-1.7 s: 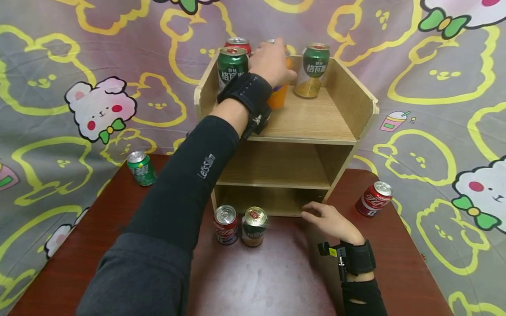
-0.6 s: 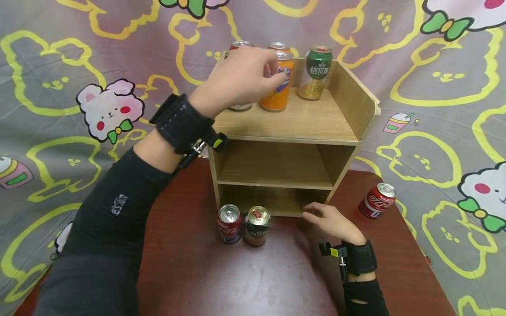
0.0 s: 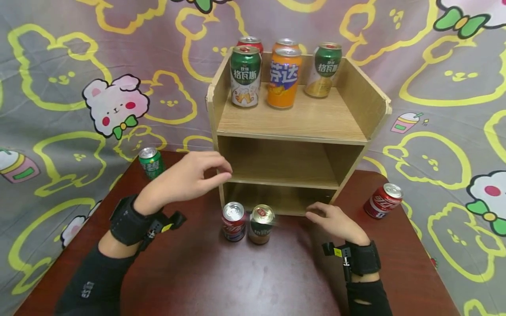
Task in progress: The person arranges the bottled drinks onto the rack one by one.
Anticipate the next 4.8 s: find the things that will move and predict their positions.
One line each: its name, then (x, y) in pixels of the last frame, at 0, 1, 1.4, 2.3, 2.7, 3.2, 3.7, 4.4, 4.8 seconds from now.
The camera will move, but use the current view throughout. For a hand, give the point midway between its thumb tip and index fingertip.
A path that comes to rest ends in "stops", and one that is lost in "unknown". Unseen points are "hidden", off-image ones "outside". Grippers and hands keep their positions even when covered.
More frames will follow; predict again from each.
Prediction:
green Sprite can: (152, 163) (152, 163) (155, 163) (154, 165) (161, 173) (176, 181) (188, 183) (249, 173) (286, 140)
left hand: (230, 178) (163, 164) (151, 152) (150, 156) (159, 164) (178, 173) (194, 177) (255, 163) (292, 122)

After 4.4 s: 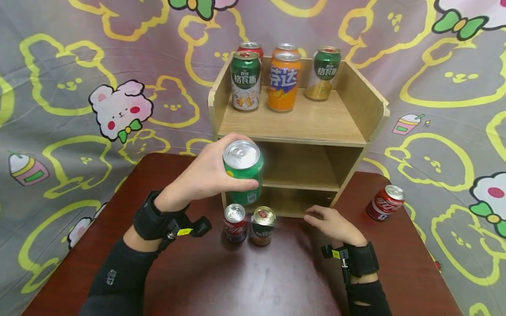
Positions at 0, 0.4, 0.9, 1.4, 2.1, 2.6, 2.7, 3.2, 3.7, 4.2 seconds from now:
green Sprite can: (244, 173) (277, 140) (308, 101) (318, 105) (326, 103) (327, 102) (328, 101) (332, 96) stops
left hand: (254, 164) (289, 125) (323, 83) (333, 89) (345, 82) (343, 77) (344, 77) (347, 75) (349, 72) (339, 81)

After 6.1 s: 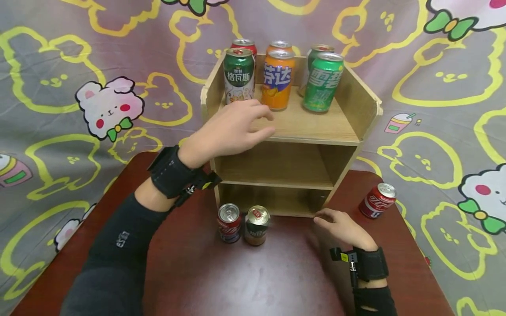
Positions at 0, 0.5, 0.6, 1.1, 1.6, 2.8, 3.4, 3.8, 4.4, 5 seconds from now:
red Coca-Cola can: (377, 201) (377, 201) (377, 201) (377, 201) (373, 199) (374, 199) (368, 196) (367, 193) (366, 198) (344, 195)
left hand: (274, 127) (227, 165) (219, 171) (212, 186) (204, 184) (201, 183) (203, 184) (204, 185) (206, 185) (210, 188)
right hand: (314, 219) (327, 218) (331, 215) (350, 206) (378, 193) (382, 193) (374, 190) (373, 184) (371, 187) (346, 183)

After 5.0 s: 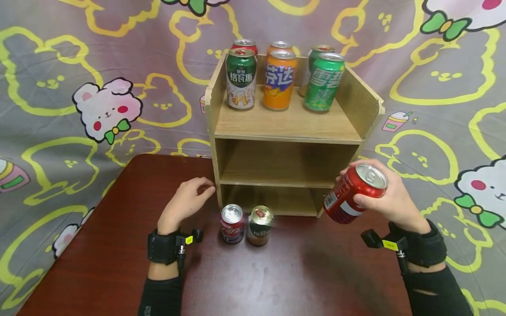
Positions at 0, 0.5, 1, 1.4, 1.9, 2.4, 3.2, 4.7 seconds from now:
red Coca-Cola can: (354, 193) (336, 161) (299, 119) (280, 106) (267, 104) (256, 101) (242, 96) (238, 94)
right hand: (351, 181) (333, 147) (294, 100) (273, 87) (260, 82) (251, 80) (235, 77) (270, 166)

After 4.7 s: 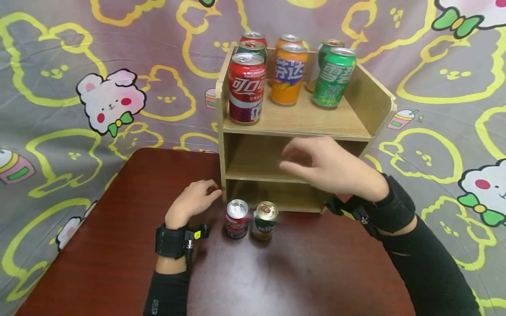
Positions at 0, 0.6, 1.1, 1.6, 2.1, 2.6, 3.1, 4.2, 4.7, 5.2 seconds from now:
green and gold kvass can: (265, 221) (265, 221) (263, 219) (261, 218) (265, 217) (274, 216) (287, 200) (301, 135) (305, 111) (301, 102)
right hand: (281, 162) (272, 212) (261, 214) (256, 212) (261, 213) (267, 208) (280, 193) (293, 123) (298, 94) (291, 83)

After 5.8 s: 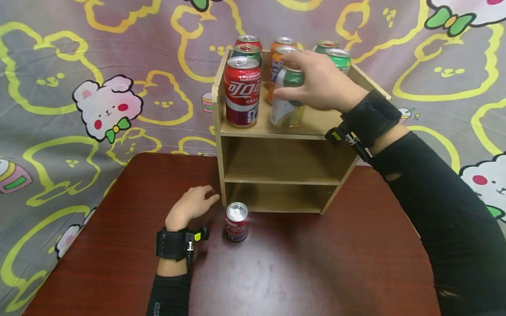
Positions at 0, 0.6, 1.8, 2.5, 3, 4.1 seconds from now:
right hand: (277, 77) (277, 76) (280, 68) (279, 65) (309, 83) (313, 208)

